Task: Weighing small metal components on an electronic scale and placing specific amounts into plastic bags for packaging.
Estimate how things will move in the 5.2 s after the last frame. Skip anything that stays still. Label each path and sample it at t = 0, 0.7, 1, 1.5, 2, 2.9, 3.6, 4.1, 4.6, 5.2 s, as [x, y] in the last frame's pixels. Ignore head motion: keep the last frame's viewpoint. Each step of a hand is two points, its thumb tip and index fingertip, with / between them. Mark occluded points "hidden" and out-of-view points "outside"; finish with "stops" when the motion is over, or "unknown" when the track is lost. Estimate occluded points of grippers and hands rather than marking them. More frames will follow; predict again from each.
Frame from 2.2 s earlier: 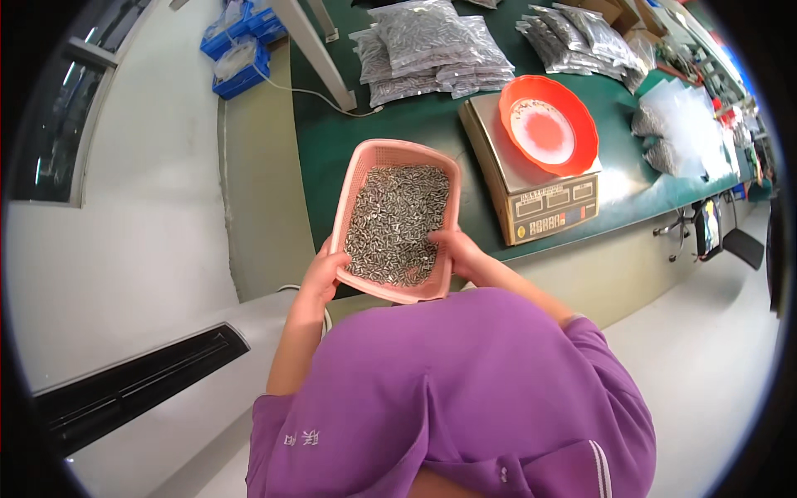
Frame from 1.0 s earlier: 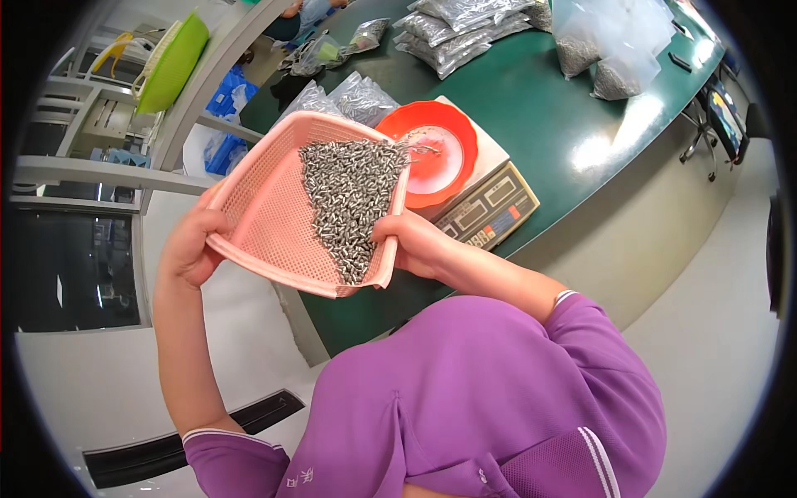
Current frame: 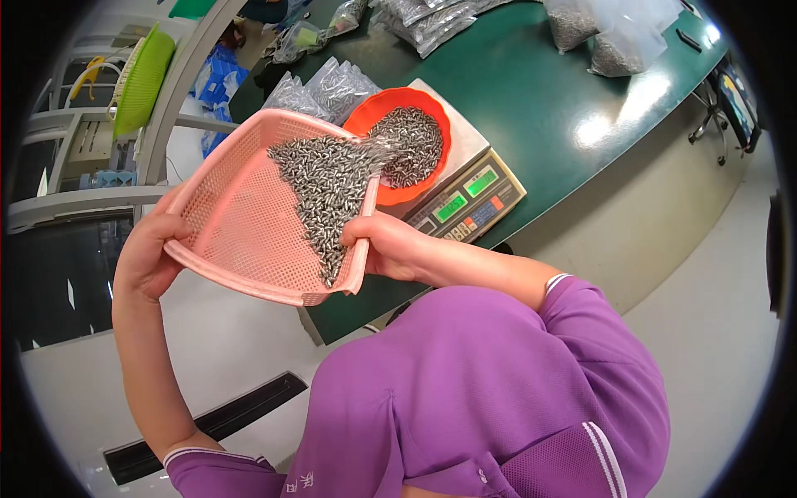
pink plastic basket: [276, 205] [271, 204] [267, 203] [263, 200] [259, 203] [256, 199] [253, 190] [261, 172] [263, 164] [254, 176]
pile of small metal components: [329, 189] [327, 182] [326, 181] [324, 178] [400, 148] stops
left hand: [187, 229]/[204, 181] [177, 221]/[199, 173] [173, 219]/[194, 171] [174, 221]/[201, 161] [166, 211]/[186, 165] [174, 179]/[193, 146] [167, 143]/[182, 134] [178, 118]/[191, 122] [178, 88]/[190, 103] [172, 90]/[173, 109]
right hand: [343, 240]/[323, 224] [341, 236]/[322, 228] [339, 236]/[317, 226] [338, 238]/[318, 217] [333, 237]/[315, 216] [329, 235]/[309, 225] [332, 232]/[308, 217] [337, 221]/[313, 206] [341, 216]/[313, 199] [327, 230]/[303, 218]

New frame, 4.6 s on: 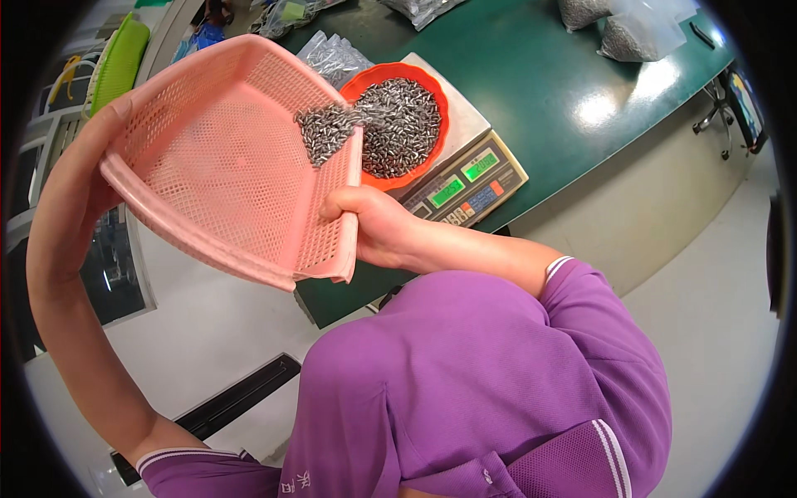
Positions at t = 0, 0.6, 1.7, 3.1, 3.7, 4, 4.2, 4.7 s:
pink plastic basket: [234, 162] [227, 175] [232, 206] [287, 197] [557, 73] [568, 91] [539, 77] [542, 68]
left hand: [127, 95]/[150, 103] [121, 99]/[133, 111] [119, 236]/[126, 194] [296, 271]/[290, 255] [361, 224]/[383, 206] [423, 230]/[437, 214] [424, 255]/[434, 240] [362, 200]/[364, 201]
right hand: [324, 212]/[295, 191] [310, 226]/[286, 211] [316, 244]/[293, 220] [364, 279]/[351, 211] [644, 141]/[641, 114] [639, 111]/[634, 99] [613, 91]/[613, 77] [479, 106]/[471, 89]

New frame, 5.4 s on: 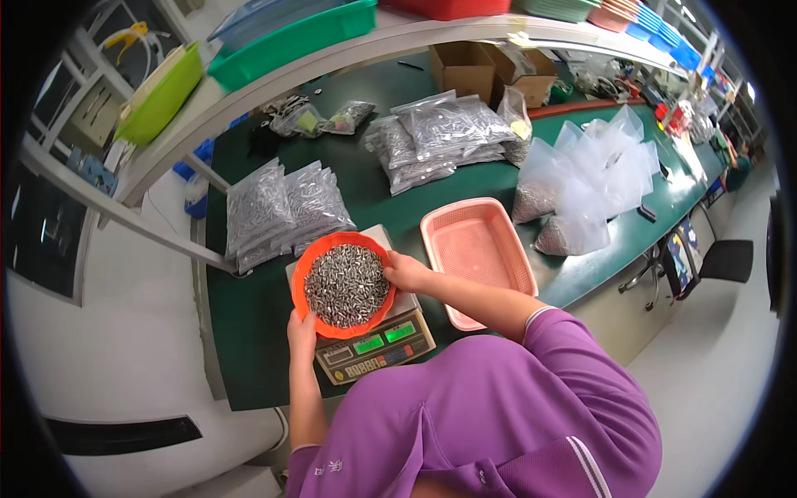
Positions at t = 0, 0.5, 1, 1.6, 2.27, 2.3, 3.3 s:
orange plastic bowl: [344, 285] [428, 290] [451, 279] [489, 244] [352, 282] [347, 284] [336, 289]
pile of small metal components: [345, 285] [421, 293] [449, 274] [473, 257] stops
left hand: [311, 311]/[310, 304] [373, 307]/[373, 296] [403, 264]/[404, 272] [508, 213]/[461, 207] [317, 324]/[310, 315] [314, 324]/[307, 315] [302, 306]/[276, 298]
right hand: [387, 269]/[388, 262] [475, 290]/[464, 284] [474, 299]/[465, 301] [472, 292]/[469, 300] [411, 284]/[401, 268] [408, 288]/[397, 270] [552, 350]/[546, 342]

